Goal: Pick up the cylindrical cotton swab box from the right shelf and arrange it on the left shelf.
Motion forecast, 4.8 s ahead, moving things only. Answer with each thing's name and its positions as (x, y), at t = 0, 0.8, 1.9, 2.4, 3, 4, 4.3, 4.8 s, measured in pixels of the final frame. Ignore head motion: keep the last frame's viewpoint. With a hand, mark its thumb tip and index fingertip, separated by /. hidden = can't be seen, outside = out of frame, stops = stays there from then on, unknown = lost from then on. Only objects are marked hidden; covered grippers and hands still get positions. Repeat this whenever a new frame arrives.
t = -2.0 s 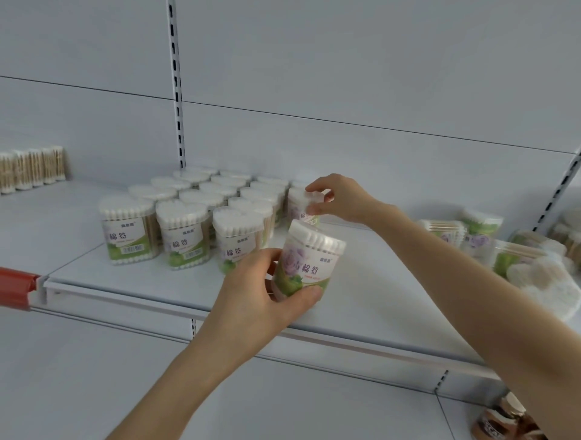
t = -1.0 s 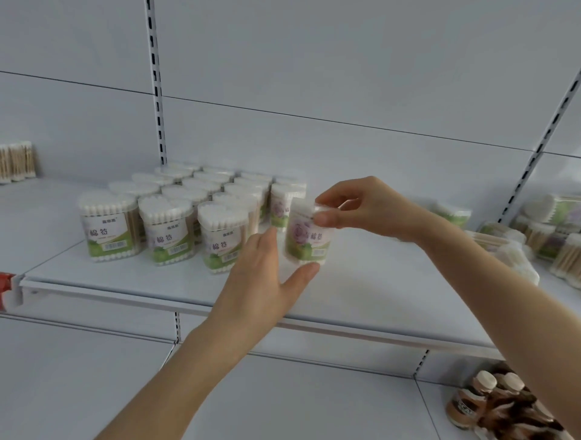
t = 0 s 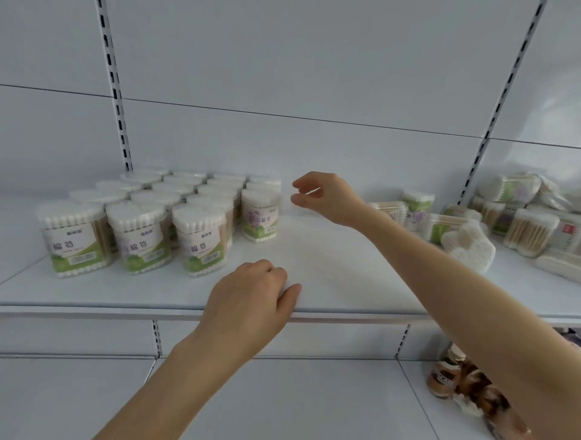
cotton swab box with green and purple label: (389, 213) (413, 211) (266, 235) (223, 264) (209, 272) (182, 317) (187, 319) (221, 312)
cotton swab box with green and purple label: (417, 210) (452, 202) (342, 212) (340, 254) (310, 239) (259, 229) (260, 228) (267, 224)
left hand: (303, 270)/(286, 278) (383, 216)/(370, 207) (239, 240)/(257, 236) (211, 267)/(240, 260) (194, 278)/(226, 270) (172, 327)/(191, 315) (168, 330)/(190, 316) (181, 333)/(221, 308)
right hand: (291, 196)/(292, 184) (416, 187)/(415, 183) (357, 190)/(338, 172) (353, 240)/(352, 227) (322, 216)/(313, 208) (247, 213)/(259, 206) (247, 212)/(260, 205) (254, 213)/(266, 203)

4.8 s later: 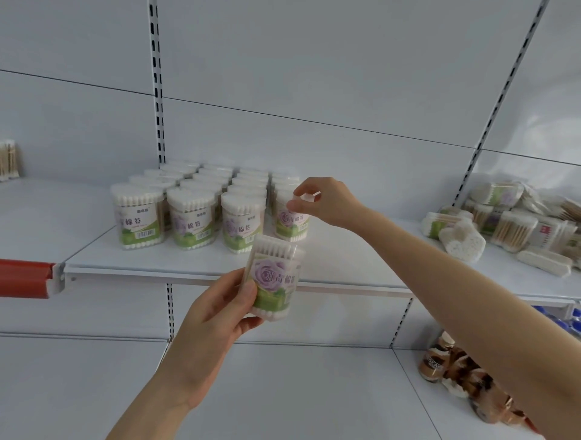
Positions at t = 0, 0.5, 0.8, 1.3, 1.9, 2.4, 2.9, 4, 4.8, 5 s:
cotton swab box with green and purple label: (272, 277) (272, 279) (278, 270) (297, 226) (288, 226) (277, 225) stops
cotton swab box with green and purple label: (463, 240) (463, 240) (463, 240) (463, 240) (463, 240) (463, 240) (463, 240) (456, 236) (379, 249) (379, 239)
cotton swab box with green and purple label: (439, 225) (439, 225) (439, 225) (439, 225) (439, 225) (439, 225) (439, 225) (420, 228) (368, 204) (331, 189)
left hand: (252, 286)/(275, 273) (250, 289)/(271, 275) (257, 280)/(279, 270) (278, 257)/(280, 244) (274, 282)/(271, 276) (328, 277)/(318, 271) (508, 246)/(469, 216) (466, 247)/(447, 236) (394, 261)/(370, 247) (392, 250)/(370, 240)
right hand: (286, 202)/(293, 195) (280, 200)/(289, 193) (299, 176)/(301, 180) (307, 207)/(306, 204) (285, 214)/(291, 203) (344, 195)/(343, 189) (518, 200)/(511, 199) (425, 204)/(425, 203) (368, 193)/(368, 179) (333, 179)/(334, 170)

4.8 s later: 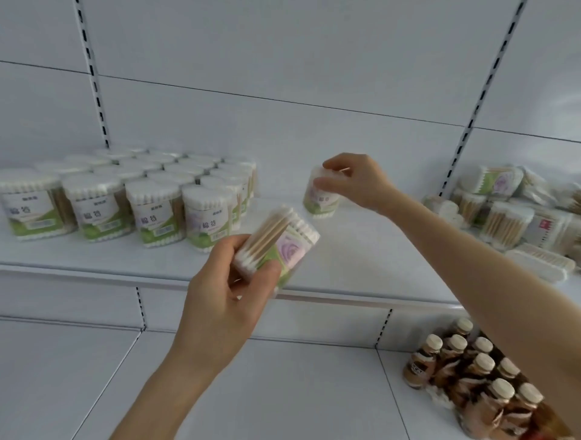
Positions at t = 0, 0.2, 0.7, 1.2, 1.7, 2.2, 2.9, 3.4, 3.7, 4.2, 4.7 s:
cotton swab box with green and purple label: (277, 248) (277, 235) (278, 223) (289, 201) (307, 177) (275, 190) stops
cotton swab box with green and purple label: (324, 192) (289, 176) (275, 183) stops
cotton swab box with green and purple label: (444, 210) (444, 210) (444, 210) (444, 210) (444, 210) (444, 210) (444, 210) (444, 210) (444, 210) (468, 217) (438, 204)
left hand: (284, 263)/(271, 245) (280, 251)/(271, 236) (283, 241)/(272, 226) (276, 200)/(284, 202) (307, 236)/(291, 220) (314, 251)/(296, 255) (311, 245)/(290, 261) (424, 234)/(406, 222) (461, 234)/(441, 222) (473, 226)/(445, 166) (456, 216)/(436, 199)
right hand: (315, 179)/(320, 164) (282, 164)/(288, 154) (272, 179)/(272, 163) (311, 145)/(304, 162) (312, 163)/(313, 159) (268, 184)/(272, 172) (319, 183)/(326, 170) (499, 181)/(501, 169) (457, 189)/(457, 182) (482, 198)/(472, 193) (473, 175)/(483, 163)

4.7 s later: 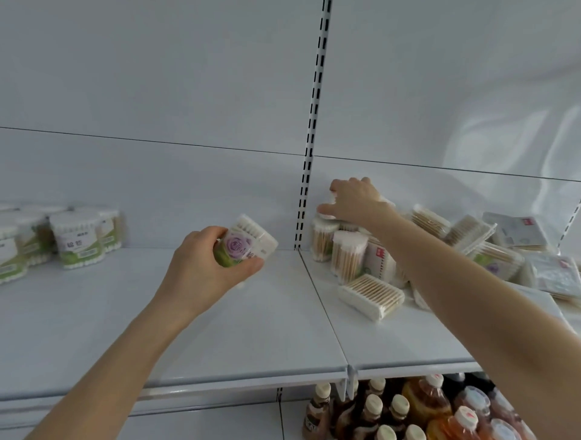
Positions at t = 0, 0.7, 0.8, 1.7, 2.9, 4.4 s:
cotton swab box with green and purple label: (245, 243) (222, 232) (212, 231) (49, 321) outside (18, 280)
cotton swab box with green and purple label: (350, 207) (310, 209) (301, 223) (240, 265) (59, 256) (61, 242)
left hand: (259, 257)/(240, 238) (246, 235)/(211, 217) (231, 236)/(200, 215) (62, 345)/(26, 302) outside outside
right hand: (319, 204)/(335, 190) (306, 213)/(314, 194) (296, 217)/(303, 210) (227, 254)/(241, 230) (23, 250)/(62, 222) outside

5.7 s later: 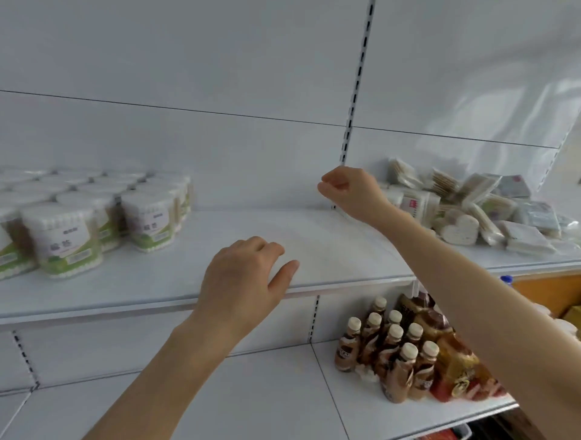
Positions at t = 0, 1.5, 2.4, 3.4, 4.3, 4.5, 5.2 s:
cotton swab box with green and purple label: hidden (396, 194) (335, 191) (109, 268) outside (1, 326) (14, 329)
cotton swab box with green and purple label: hidden hidden (354, 196) (251, 220) (156, 235) (171, 234) (164, 228)
left hand: (295, 260)/(279, 260) (409, 211)/(378, 178) (353, 197)/(334, 184) (98, 289)/(113, 257) outside/(5, 310) outside/(5, 314) outside/(25, 317)
right hand: (319, 183)/(320, 181) (395, 179)/(391, 168) (343, 187)/(343, 176) (236, 213)/(253, 190) (103, 233)/(134, 201) (119, 230)/(151, 200) (112, 229)/(145, 199)

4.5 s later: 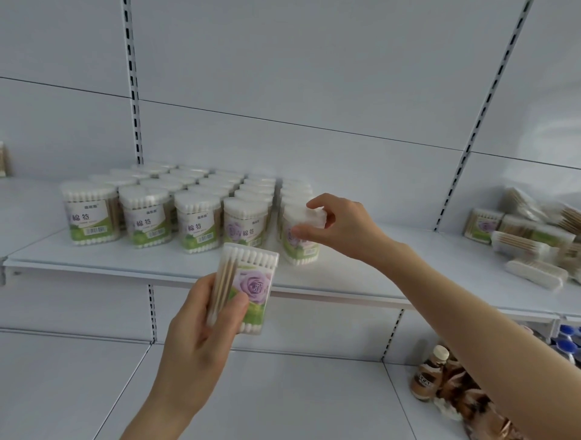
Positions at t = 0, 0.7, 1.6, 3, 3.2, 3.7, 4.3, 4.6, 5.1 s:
cotton swab box with green and purple label: (243, 287) (249, 290) (383, 210) (320, 203) stops
cotton swab box with green and purple label: (302, 234) (292, 228) (273, 226) (273, 226) (273, 226) (273, 226) hidden hidden hidden
cotton swab box with green and purple label: (552, 239) (552, 239) (552, 239) (552, 239) (552, 239) (552, 239) (566, 244) outside (492, 220)
left hand: (241, 302)/(251, 279) (247, 312)/(258, 284) (383, 248)/(363, 224) (372, 264)/(348, 272) (400, 261)/(387, 258) (517, 240)/(497, 225) (537, 240)/(519, 225) outside/(524, 187) (488, 226)/(463, 204)
right hand: (290, 227)/(304, 204) (282, 225)/(298, 203) (391, 192)/(393, 188) (395, 200)/(396, 199) (472, 212)/(473, 207) (531, 191)/(537, 183) (545, 229)/(543, 218) (574, 208)/(563, 189) (479, 215)/(481, 210)

